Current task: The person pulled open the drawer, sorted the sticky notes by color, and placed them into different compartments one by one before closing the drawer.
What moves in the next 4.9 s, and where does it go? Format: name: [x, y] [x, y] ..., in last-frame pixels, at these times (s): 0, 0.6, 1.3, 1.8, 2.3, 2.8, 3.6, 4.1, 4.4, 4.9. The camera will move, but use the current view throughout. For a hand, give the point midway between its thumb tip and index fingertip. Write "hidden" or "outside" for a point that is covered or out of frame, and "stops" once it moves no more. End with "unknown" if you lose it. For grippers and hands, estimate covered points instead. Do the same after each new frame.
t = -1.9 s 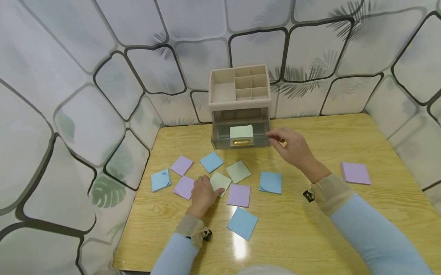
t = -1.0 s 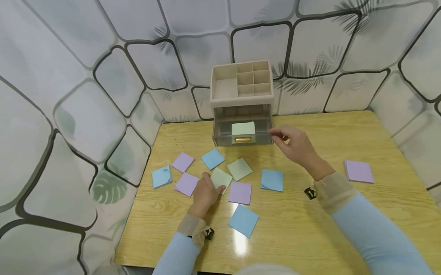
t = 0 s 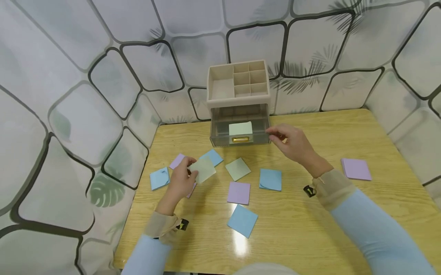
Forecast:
pale green sticky note pad: [202, 170] [201, 141] [223, 118] [239, 119] [242, 125] [240, 125] stops
left hand: [197, 166] [193, 134] [215, 111] [234, 109] [237, 117] [233, 116] [235, 119] [239, 138] [234, 171] [231, 169]

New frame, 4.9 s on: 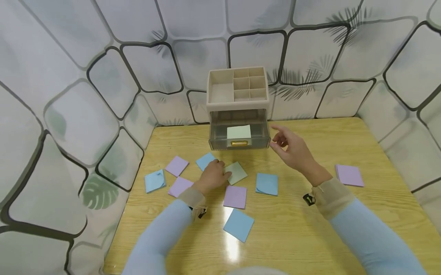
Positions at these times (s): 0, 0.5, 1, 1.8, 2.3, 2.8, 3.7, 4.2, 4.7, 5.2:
pale green sticky note pad: [236, 173] [236, 172] [237, 172] [237, 168] [239, 167] [249, 166] [238, 117] [241, 116] [241, 122] [240, 128]
left hand: [227, 172] [231, 175] [232, 175] [232, 168] [234, 166] [242, 162] [231, 111] [235, 109] [236, 112] [237, 118]

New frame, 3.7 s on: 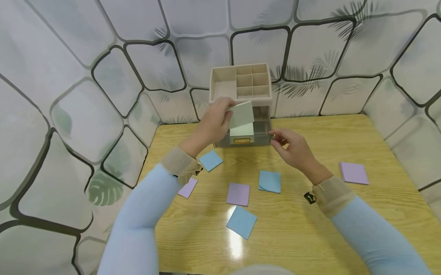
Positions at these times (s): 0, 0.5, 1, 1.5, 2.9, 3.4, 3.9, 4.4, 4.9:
pale green sticky note pad: [240, 114] [244, 112] [245, 117] [243, 123] [248, 124] [248, 128] [243, 128] stops
left hand: [234, 108] [238, 107] [239, 110] [239, 116] [237, 123] [237, 124] [236, 124] [229, 103] [214, 99]

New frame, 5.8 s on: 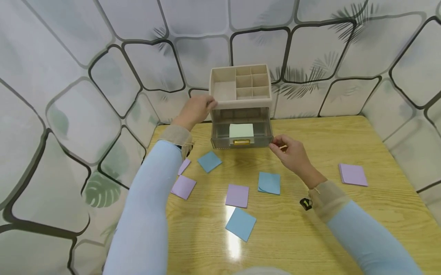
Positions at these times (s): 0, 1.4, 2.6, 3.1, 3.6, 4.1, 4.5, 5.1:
translucent gray drawer with gold handle: [242, 136] [242, 134] [240, 124] [241, 119] [241, 116] stops
right hand: [271, 144] [270, 140] [268, 128] [267, 121] [267, 112] [267, 111] [267, 111] [274, 118]

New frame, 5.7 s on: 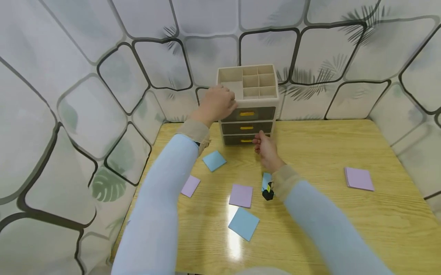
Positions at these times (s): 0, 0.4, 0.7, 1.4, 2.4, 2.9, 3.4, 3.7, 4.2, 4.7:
translucent gray drawer with gold handle: [247, 128] [247, 128] [247, 127] [247, 128] [247, 133] [249, 139] [248, 144] stops
right hand: [258, 134] [247, 132] [247, 129] [248, 129] [249, 136] [251, 145] [249, 153] [249, 154] stops

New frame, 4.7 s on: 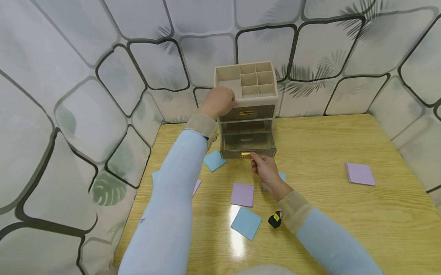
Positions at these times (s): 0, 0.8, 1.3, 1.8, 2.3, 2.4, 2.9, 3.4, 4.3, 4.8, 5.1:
blue sticky note pad: [271, 184] [271, 184] [271, 184] [271, 184] [271, 184] [271, 184] [279, 183] [278, 183] [279, 182] [281, 181] [288, 174]
left hand: [236, 105] [234, 106] [228, 98] [209, 124] [218, 150] [221, 153] stops
right hand: [250, 156] [255, 159] [278, 164] [288, 169] [287, 172] [285, 173] [278, 176] [278, 179] [278, 180] [283, 173] [289, 166]

